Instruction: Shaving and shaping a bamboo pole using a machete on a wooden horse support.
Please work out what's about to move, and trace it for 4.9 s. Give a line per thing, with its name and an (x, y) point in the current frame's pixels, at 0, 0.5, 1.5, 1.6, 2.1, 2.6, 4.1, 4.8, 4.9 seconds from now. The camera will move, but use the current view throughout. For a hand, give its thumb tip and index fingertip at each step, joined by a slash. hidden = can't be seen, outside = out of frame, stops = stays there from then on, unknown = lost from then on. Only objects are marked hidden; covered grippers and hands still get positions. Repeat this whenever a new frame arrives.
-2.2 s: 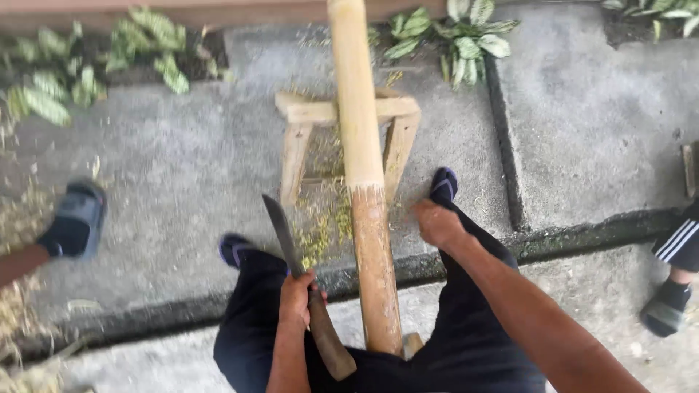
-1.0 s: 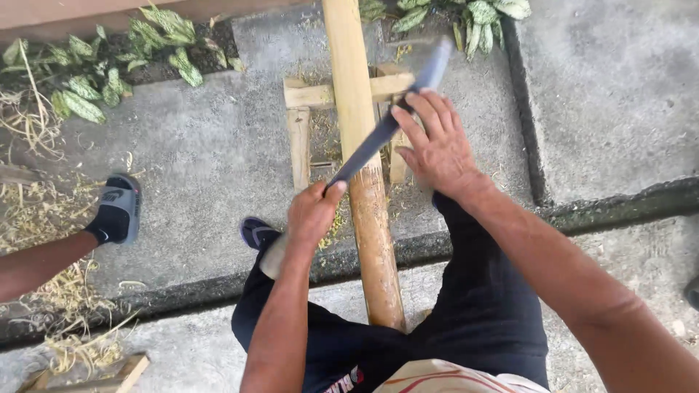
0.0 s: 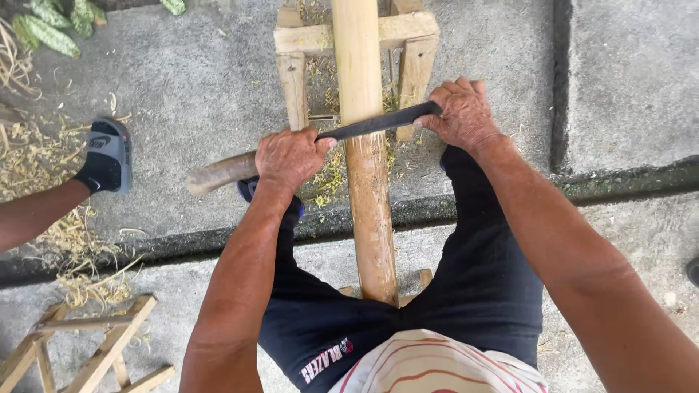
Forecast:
machete with wooden handle: (323, 139) (335, 246) (326, 256) (329, 253) (327, 145) (324, 166) (318, 180) (323, 181) (318, 143)
left hand: (335, 141)/(313, 147) (348, 248)/(325, 253) (343, 256)/(321, 263) (343, 257)/(320, 264) (343, 142)/(319, 152) (338, 168)/(313, 181) (335, 182)/(310, 192) (336, 182)/(312, 194) (332, 145)/(308, 160)
right hand: (416, 131)/(432, 114) (421, 230)/(439, 216) (416, 248)/(431, 230) (417, 245)/(431, 228) (420, 133)/(432, 119) (407, 159)/(427, 152) (402, 175)/(422, 158) (403, 173)/(422, 158) (400, 135)/(420, 126)

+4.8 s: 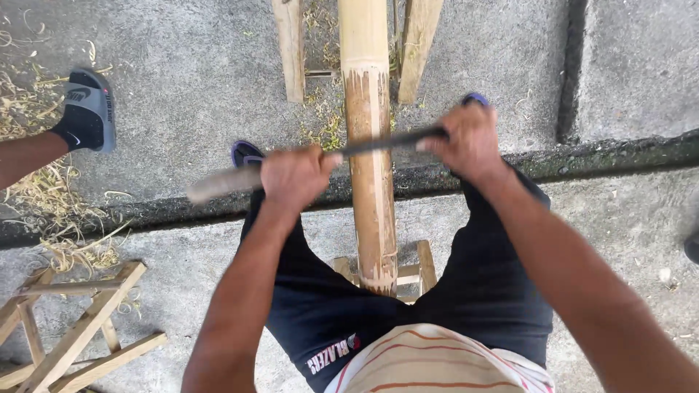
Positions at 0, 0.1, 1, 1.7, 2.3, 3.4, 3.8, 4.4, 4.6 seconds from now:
machete with wooden handle: (328, 156) (323, 112) (330, 235) (329, 138) (334, 196) (327, 124) (333, 252) (324, 104) (328, 148)
left hand: (342, 158)/(315, 170) (340, 115)/(311, 131) (345, 239)/(323, 244) (344, 136)/(316, 157) (352, 200)/(327, 207) (344, 126)/(315, 141) (346, 249)/(322, 258) (342, 105)/(312, 120) (345, 150)/(317, 161)
right hand: (417, 150)/(438, 134) (416, 106)/(438, 97) (419, 232)/(441, 212) (419, 130)/(437, 119) (426, 193)/(449, 171) (419, 119)/(442, 105) (422, 238)/(437, 218) (423, 102)/(446, 86) (417, 144)/(444, 135)

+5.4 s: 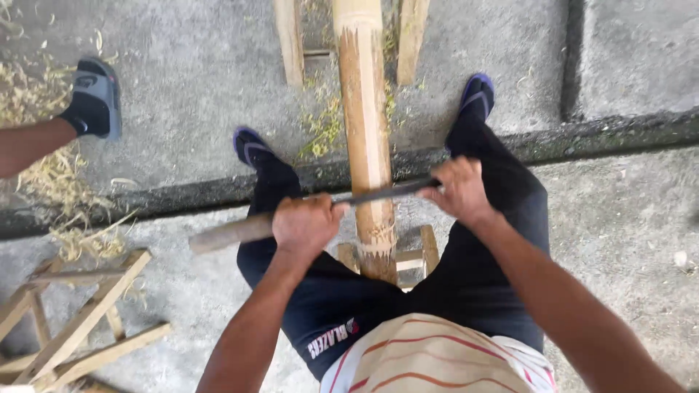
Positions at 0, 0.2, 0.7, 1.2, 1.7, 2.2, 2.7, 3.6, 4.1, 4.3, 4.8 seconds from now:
machete with wooden handle: (330, 204) (333, 203) (333, 243) (325, 121) (312, 22) (318, 147) (323, 228) (325, 133) (323, 188) (319, 82) (328, 171)
left hand: (344, 208)/(321, 215) (346, 208)/(323, 212) (349, 249)/(329, 250) (334, 122)/(315, 141) (325, 28)/(305, 47) (327, 148)/(305, 161) (333, 226)/(311, 231) (335, 132)/(310, 148) (334, 189)/(311, 199) (328, 89)/(303, 110) (337, 165)/(313, 178)
right hand: (418, 199)/(435, 178) (419, 195)/(436, 173) (422, 235)/(435, 211) (419, 112)/(442, 88) (421, 14)/outside (400, 137)/(423, 115) (407, 220)/(425, 202) (409, 125)/(435, 112) (408, 179)/(427, 157) (409, 72)/(429, 58) (409, 155)/(432, 136)

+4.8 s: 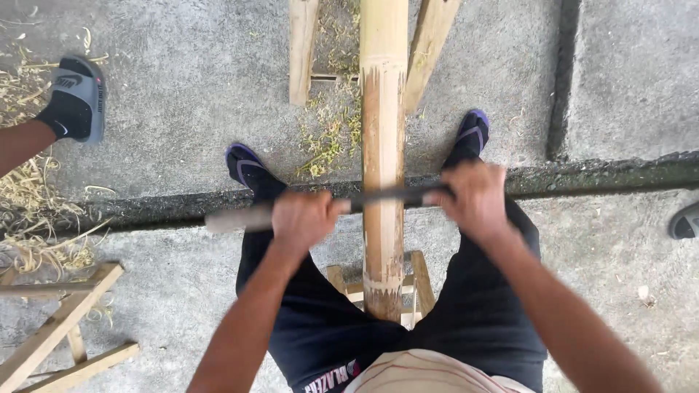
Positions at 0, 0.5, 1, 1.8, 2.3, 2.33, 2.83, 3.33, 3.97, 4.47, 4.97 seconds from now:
machete with wooden handle: (339, 205) (334, 83) (335, 104) (334, 219) (331, 216) (333, 229) (333, 247) (334, 248) (332, 259) (328, 209) (330, 243)
left hand: (348, 200)/(320, 210) (342, 93)/(315, 108) (345, 109)/(319, 124) (348, 222)/(321, 228) (348, 218)/(321, 224) (349, 227)/(322, 233) (348, 253)/(331, 261) (346, 249)/(324, 256) (345, 258)/(324, 265) (342, 237)/(317, 237) (347, 245)/(321, 247)
right hand: (422, 197)/(444, 179) (427, 80)/(447, 67) (428, 98)/(451, 87) (420, 222)/(443, 208) (421, 215)/(439, 194) (422, 225)/(440, 203) (422, 239)/(439, 221) (424, 243)/(440, 226) (424, 250)/(440, 236) (415, 239)/(436, 224) (418, 249)/(436, 230)

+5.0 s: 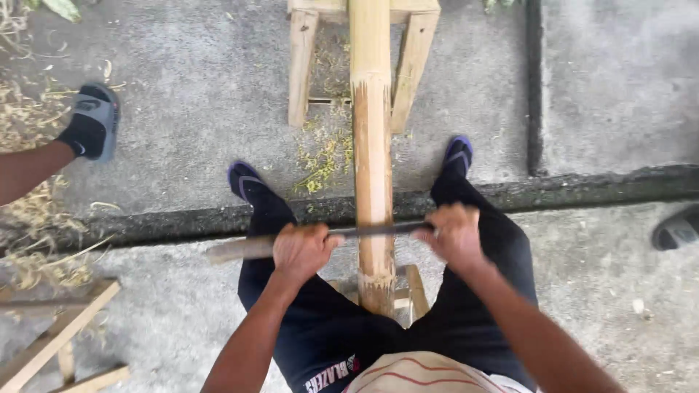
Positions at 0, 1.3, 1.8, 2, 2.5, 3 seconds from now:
machete with wooden handle: (330, 234) (339, 104) (344, 113) (343, 107) (338, 91) (339, 99)
left hand: (346, 234)/(322, 237) (302, 111)/(296, 117) (315, 122)/(301, 121) (308, 100)/(299, 99) stops
right hand: (413, 238)/(430, 220) (431, 93)/(442, 79) (434, 93)/(447, 74) (433, 79)/(447, 64) (436, 88)/(447, 72) (444, 112)/(442, 102)

